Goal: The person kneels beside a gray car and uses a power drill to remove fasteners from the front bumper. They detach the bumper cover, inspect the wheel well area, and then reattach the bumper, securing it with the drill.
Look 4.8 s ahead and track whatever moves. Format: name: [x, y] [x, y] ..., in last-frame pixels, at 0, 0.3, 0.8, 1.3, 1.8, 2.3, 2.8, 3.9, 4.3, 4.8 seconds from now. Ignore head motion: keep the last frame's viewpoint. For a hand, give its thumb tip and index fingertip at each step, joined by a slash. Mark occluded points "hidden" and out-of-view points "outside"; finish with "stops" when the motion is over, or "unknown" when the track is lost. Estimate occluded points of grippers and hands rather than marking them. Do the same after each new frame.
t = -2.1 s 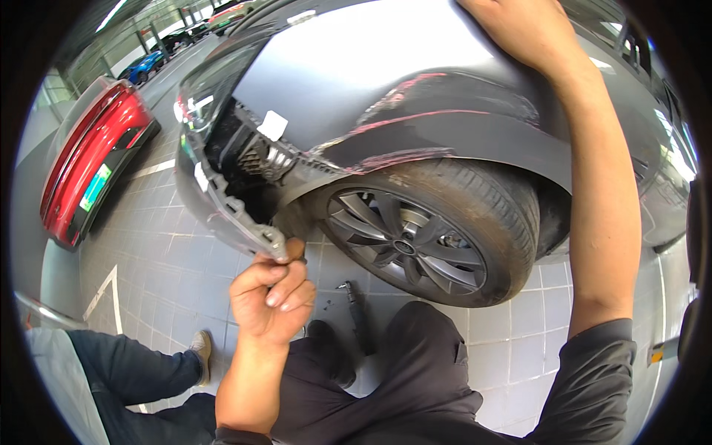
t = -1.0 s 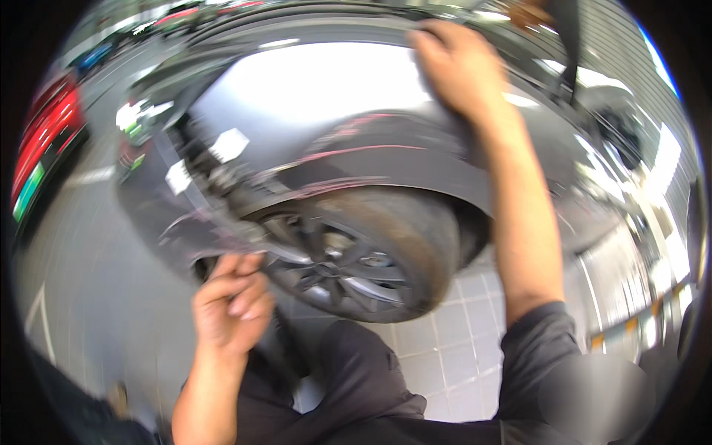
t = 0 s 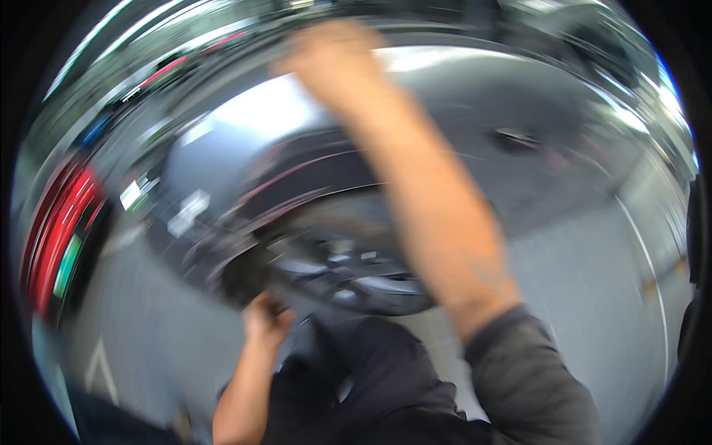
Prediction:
handful of small black fasteners: hidden [284, 306] [227, 325] hidden hidden hidden hidden hidden hidden hidden
left hand: [267, 292]/[273, 298] [276, 289]/[282, 294] [216, 299]/[226, 311] [170, 195]/[172, 184] [175, 232]/[171, 240] [219, 238]/[195, 248] [174, 232]/[167, 247] [107, 243]/[125, 254] [147, 222]/[160, 232] [124, 175]/[135, 187]
right hand: [292, 63]/[307, 50] [300, 50]/[318, 34] [300, 54]/[318, 39] [305, 51]/[322, 37] [312, 50]/[326, 38] [321, 49]/[336, 36] [290, 58]/[313, 53] [294, 69]/[307, 61] [300, 82]/[309, 62] [288, 82]/[301, 63]

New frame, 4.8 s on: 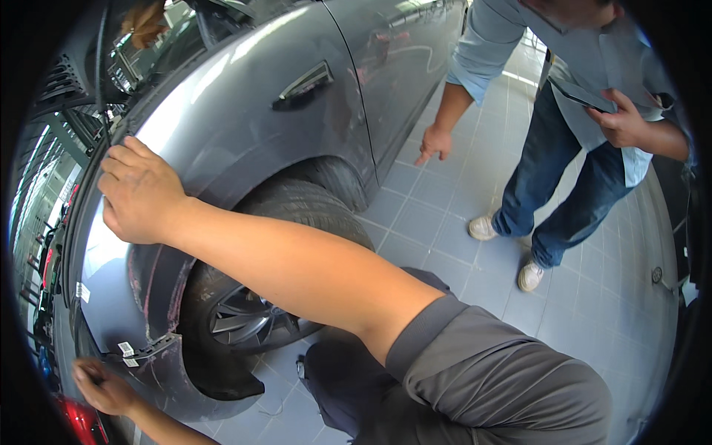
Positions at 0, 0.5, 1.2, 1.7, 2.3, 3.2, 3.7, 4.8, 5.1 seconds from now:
left hand: [79, 368]/[91, 371] [59, 230]/[59, 221] [72, 217]/[75, 232] [75, 215]/[76, 224] [75, 222]/[76, 238] [74, 218]/[76, 233] [74, 218]/[76, 230] [74, 248]/[78, 264] [86, 253]/[91, 271]
right hand: [109, 209]/[108, 188] [263, 321]/[250, 295] [373, 291]/[373, 286] [381, 95]/[389, 84] outside [391, 126]/[397, 116] [382, 294]/[382, 289] [382, 345]/[384, 340] [429, 287]/[426, 290]

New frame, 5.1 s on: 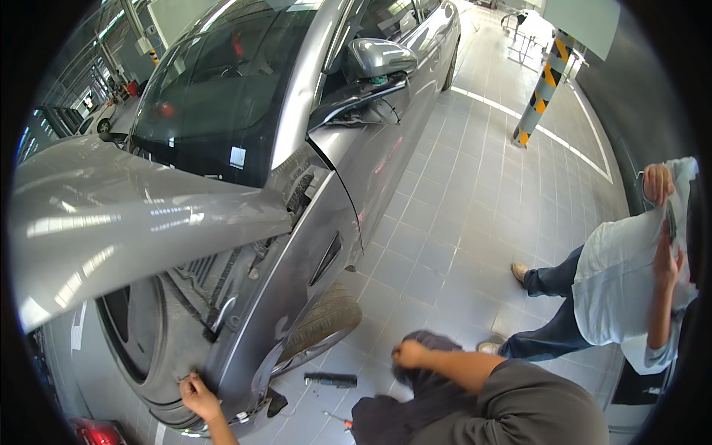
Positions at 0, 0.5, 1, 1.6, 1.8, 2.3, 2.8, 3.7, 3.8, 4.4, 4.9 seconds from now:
silver side mirror: [380, 59] [380, 59] [380, 60] [408, 95] [417, 116] [423, 128] [419, 89] [417, 81] [420, 90] [415, 114] [406, 119]
left hand: [192, 376]/[197, 383] [375, 347]/[376, 355] [376, 146]/[380, 154] [335, 60]/[343, 70] [338, 59]/[352, 74] [344, 56]/[359, 72] [350, 53]/[359, 68] [361, 60]/[360, 70] [370, 65]/[360, 72] [459, 104]/[437, 127] [456, 106]/[439, 129]
right hand: [396, 353]/[395, 352] [455, 189]/[452, 194] [389, 48]/[391, 63] [451, 48]/[447, 55] [469, 62]/[463, 73] [442, 70]/[436, 75] [385, 92]/[363, 91] [380, 86]/[364, 89] [396, 79]/[379, 85] [388, 26]/[382, 57] [376, 38]/[382, 68]

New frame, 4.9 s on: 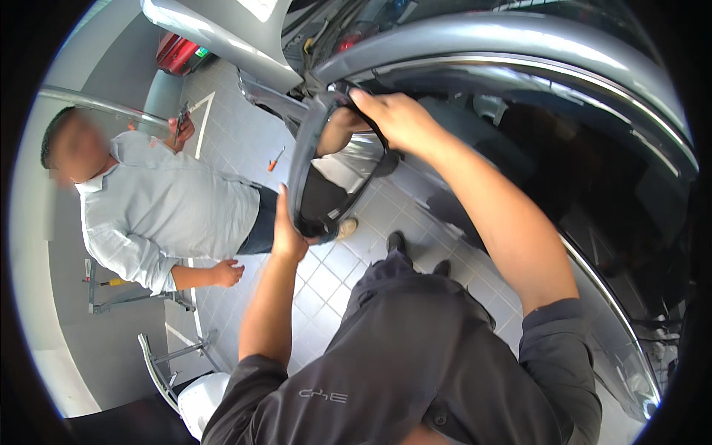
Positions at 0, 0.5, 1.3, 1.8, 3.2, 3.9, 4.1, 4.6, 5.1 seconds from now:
silver side mirror: [332, 161] [375, 169] [430, 180] [341, 175] [336, 163] stops
handful of small black fasteners: hidden hidden hidden [344, 304] [295, 385] [228, 339] [213, 327] [184, 299] [173, 243]
left hand: [278, 189]/[307, 189] [321, 201]/[336, 216] [346, 255]/[348, 262] [344, 300]/[347, 306] [290, 377]/[292, 379] [217, 318]/[222, 321] [211, 302]/[215, 307] [186, 293]/[183, 296] [170, 235]/[171, 238]
right hand: [353, 96]/[362, 125] [428, 147]/[409, 162] [446, 103]/[447, 108] [315, 153]/[324, 149] [232, 330]/[240, 326] [185, 274]/[191, 274] [187, 264]/[193, 263] [250, 278]/[254, 277] [206, 217]/[211, 219]

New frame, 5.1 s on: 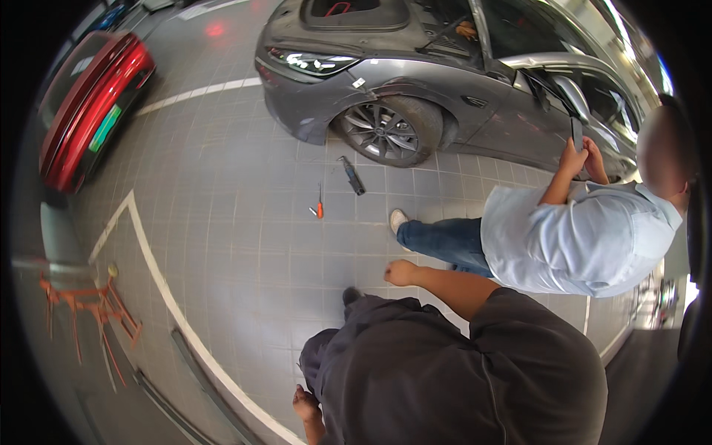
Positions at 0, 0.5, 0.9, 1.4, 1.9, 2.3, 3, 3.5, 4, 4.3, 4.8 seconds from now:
gray front bumper cover: [303, 106] [303, 106] [303, 106] [303, 106] [303, 106] [303, 106] [333, 83] [319, 79] [327, 89] [334, 88] [335, 93]
handful of small black fasteners: [308, 398] [212, 352] hidden hidden hidden hidden hidden hidden hidden hidden hidden
left hand: [303, 389]/[308, 391] [213, 340]/[215, 342] [194, 233]/[189, 242] [237, 176]/[223, 186] [215, 149]/[204, 147] [287, 140]/[284, 139] [324, 121]/[323, 119] [346, 103]/[350, 103] [344, 114]/[347, 115] [344, 112]/[340, 115] [338, 117]/[338, 114]
right hand: [386, 279]/[389, 277] [375, 289]/[377, 289] [346, 300]/[348, 304] [302, 225]/[305, 246] [268, 228]/[266, 241] [320, 175]/[322, 184] [362, 98]/[360, 100] [359, 100]/[359, 103] [355, 105]/[356, 107] [357, 107]/[358, 106] [375, 95]/[379, 97]

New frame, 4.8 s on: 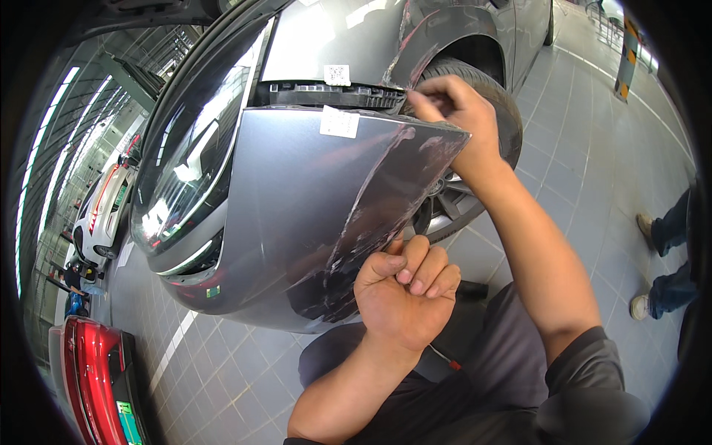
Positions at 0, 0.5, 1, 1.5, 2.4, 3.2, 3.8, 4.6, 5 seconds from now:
gray front bumper cover: [309, 206] [323, 213] [335, 212] [273, 224] [265, 224] [246, 209] [235, 207] [256, 218] [263, 221]
left hand: [399, 258]/[394, 250] [405, 268]/[391, 257] [406, 263]/[395, 245] [381, 253]/[384, 247] [378, 252]/[388, 233] [372, 220]/[381, 190] [373, 228]/[387, 191] [379, 233]/[387, 198] [375, 234]/[385, 202]
right hand: [415, 98]/[423, 96] [398, 89]/[404, 86] [403, 99]/[413, 95] [378, 105]/[385, 90] [427, 130]/[431, 113] [443, 322]/[443, 321] [434, 319]/[435, 317] [441, 318]/[440, 315] [442, 318]/[442, 315]

